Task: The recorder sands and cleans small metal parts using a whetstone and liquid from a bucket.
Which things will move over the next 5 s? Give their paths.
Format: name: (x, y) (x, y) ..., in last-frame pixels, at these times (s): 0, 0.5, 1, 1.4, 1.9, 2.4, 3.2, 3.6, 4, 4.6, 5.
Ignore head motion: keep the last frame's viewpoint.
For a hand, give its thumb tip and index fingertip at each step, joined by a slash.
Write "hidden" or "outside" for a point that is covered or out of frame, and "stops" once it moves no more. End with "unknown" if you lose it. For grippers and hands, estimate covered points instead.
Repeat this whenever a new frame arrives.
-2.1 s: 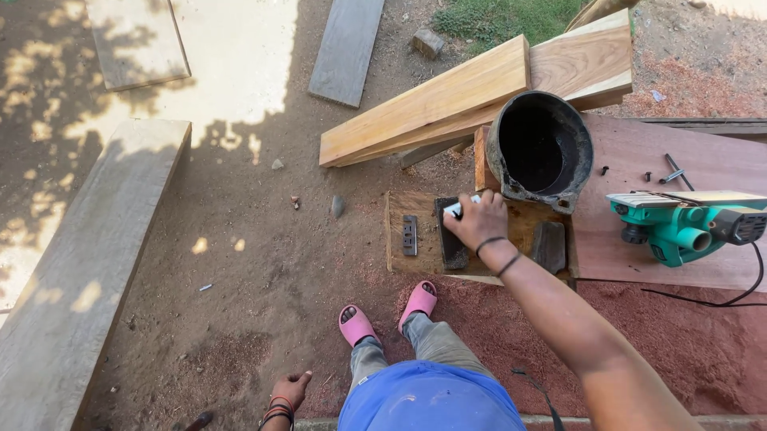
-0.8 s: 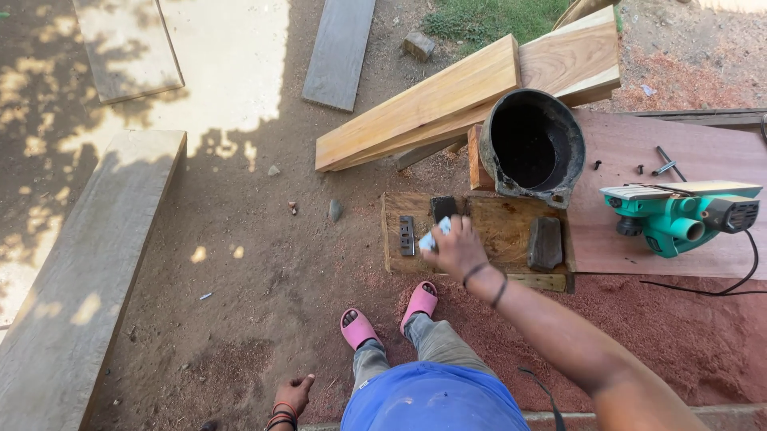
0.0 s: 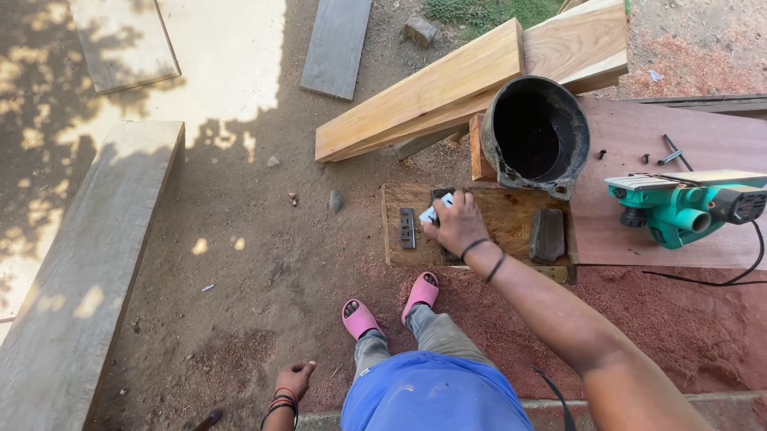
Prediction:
silver slotted planer blade: (437, 210) (450, 248) (459, 200) (459, 204) (456, 249) (443, 206) (441, 237) (439, 256) (446, 245) (450, 238) (459, 248)
right hand: (425, 225)/(442, 212) (435, 264)/(453, 245) (442, 219)/(461, 207) (444, 215)/(463, 205) (442, 254)/(459, 239) (429, 220)/(445, 207) (431, 255)/(443, 237) (427, 281)/(436, 255) (435, 265)/(445, 245) (438, 259)/(448, 237) (443, 258)/(455, 243)

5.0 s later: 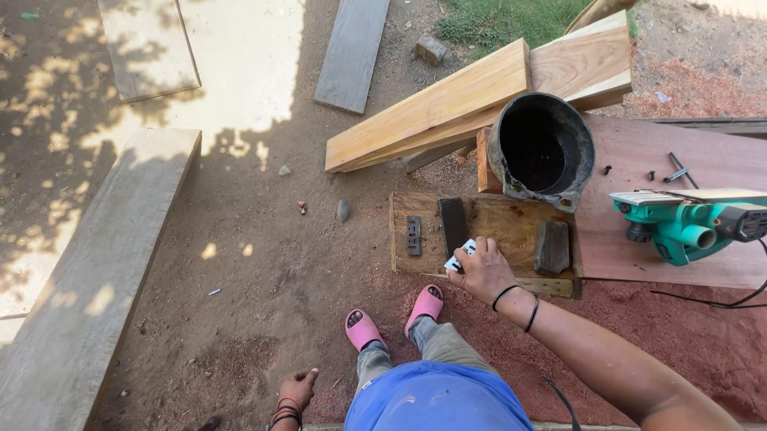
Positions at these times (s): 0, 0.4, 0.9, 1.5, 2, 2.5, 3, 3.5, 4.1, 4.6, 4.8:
silver slotted planer blade: (461, 255) (459, 238) (459, 208) (462, 222) (457, 230) (460, 238) (462, 211) (460, 256) (455, 227) (447, 249) (443, 225)
right hand: (445, 265)/(458, 250) (443, 261)/(456, 247) (442, 225)/(460, 216) (444, 237)/(462, 227) (443, 247)/(459, 234) (444, 251)/(459, 237) (447, 229)/(464, 217) (446, 259)/(461, 248) (442, 242)/(458, 230) (435, 260)/(448, 246) (432, 242)/(447, 229)

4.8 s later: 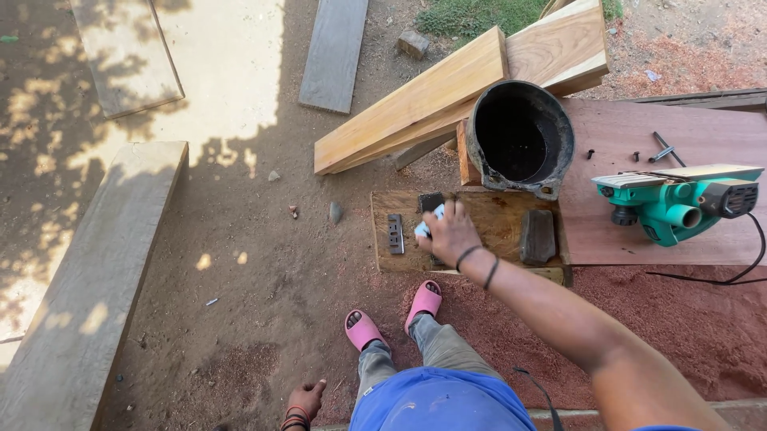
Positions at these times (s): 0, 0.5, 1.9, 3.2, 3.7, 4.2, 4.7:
silver slotted planer blade: (430, 221) (427, 247) (441, 243) (421, 194) (409, 290) (418, 270) (508, 146)
left hand: (326, 376)/(321, 387) (326, 370)/(321, 379) (320, 368)/(317, 378) (322, 317)/(321, 315) (366, 333)/(356, 282) (344, 321)/(324, 280) (361, 304)/(346, 282)
right hand: (420, 239)/(434, 225) (418, 261)/(429, 246) (428, 254)/(441, 241) (411, 204)/(430, 192) (461, 270)/(389, 281) (466, 266)/(401, 259) (504, 158)/(517, 126)

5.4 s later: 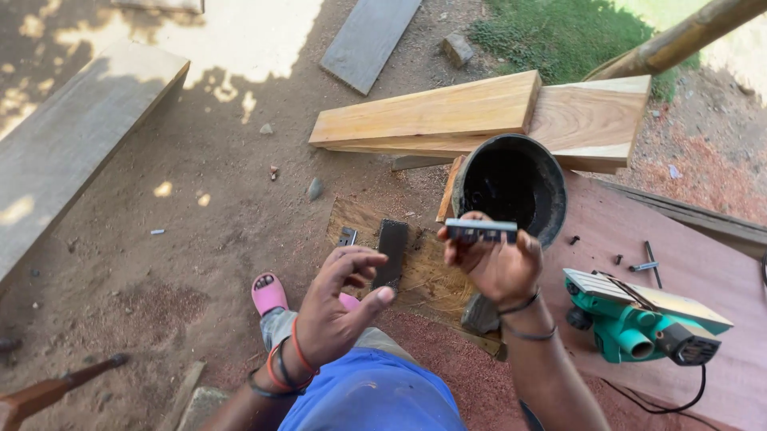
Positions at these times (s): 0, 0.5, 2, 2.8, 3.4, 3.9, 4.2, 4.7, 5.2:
silver slotted planer blade: (481, 230) (419, 296) (413, 314) (503, 197) (397, 250) (401, 244) (404, 252) (384, 272) (393, 259)
left hand: (387, 293)/(381, 262) (386, 314)/(388, 295) (389, 333)/(397, 304) (303, 286)/(293, 261) (262, 316)/(252, 307) (222, 351)/(212, 348) (213, 352)/(204, 348) (223, 345)/(216, 343) (224, 347)/(216, 345)
right hand: (516, 231)/(460, 216) (468, 288)/(400, 278) (477, 308)/(391, 296) (493, 202)/(517, 185) (379, 266)/(399, 249) (380, 263)/(403, 260) (379, 264)/(405, 255) (364, 278)/(389, 264) (368, 276)/(393, 260)

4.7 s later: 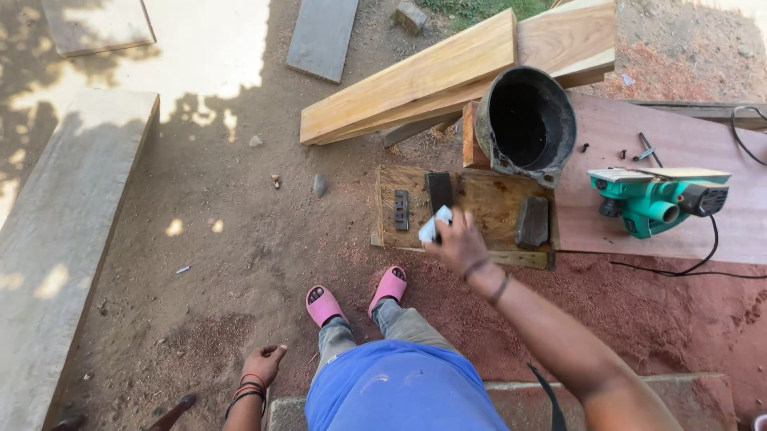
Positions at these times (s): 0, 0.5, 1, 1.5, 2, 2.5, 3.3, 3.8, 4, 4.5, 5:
silver slotted planer blade: (435, 225) (441, 211) (433, 232) (439, 214) (433, 216) (440, 223) (436, 197) (441, 234) (446, 195) (435, 236) (439, 198)
right hand: (420, 235)/(437, 218) (423, 232)/(440, 213) (418, 237)/(436, 219) (423, 240)/(437, 222) (418, 229)/(435, 222) (423, 244)/(439, 226) (424, 216)/(441, 205) (427, 246)/(444, 229) (432, 212)/(452, 203) (421, 246)/(437, 228) (422, 216)/(441, 206)

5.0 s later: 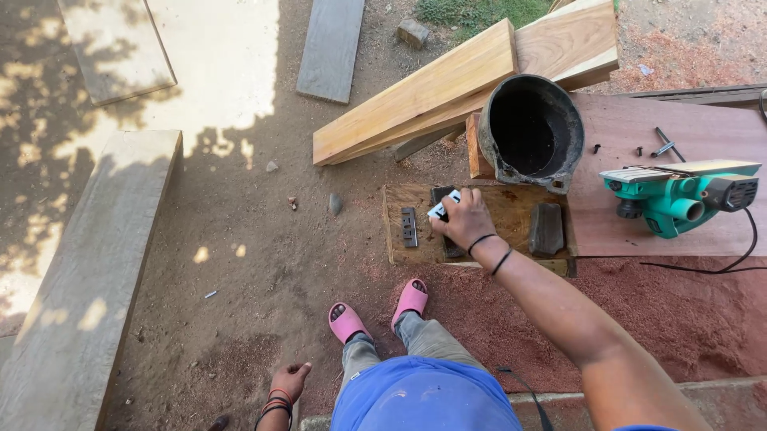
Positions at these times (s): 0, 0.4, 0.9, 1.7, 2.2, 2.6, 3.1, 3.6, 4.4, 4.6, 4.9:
silver slotted planer blade: (445, 206) (451, 209) (452, 239) (440, 209) (449, 244) (453, 230) (439, 218) (433, 240) (450, 209) (448, 244) (448, 239)
right hand: (428, 226)/(447, 213) (437, 226)/(458, 213) (437, 258)/(453, 239) (427, 228)/(446, 219) (437, 257)/(454, 241) (437, 253)/(454, 237) (429, 234)/(445, 222) (422, 263)/(437, 248) (433, 231)/(454, 218) (435, 261)/(451, 244) (434, 250)/(450, 235)

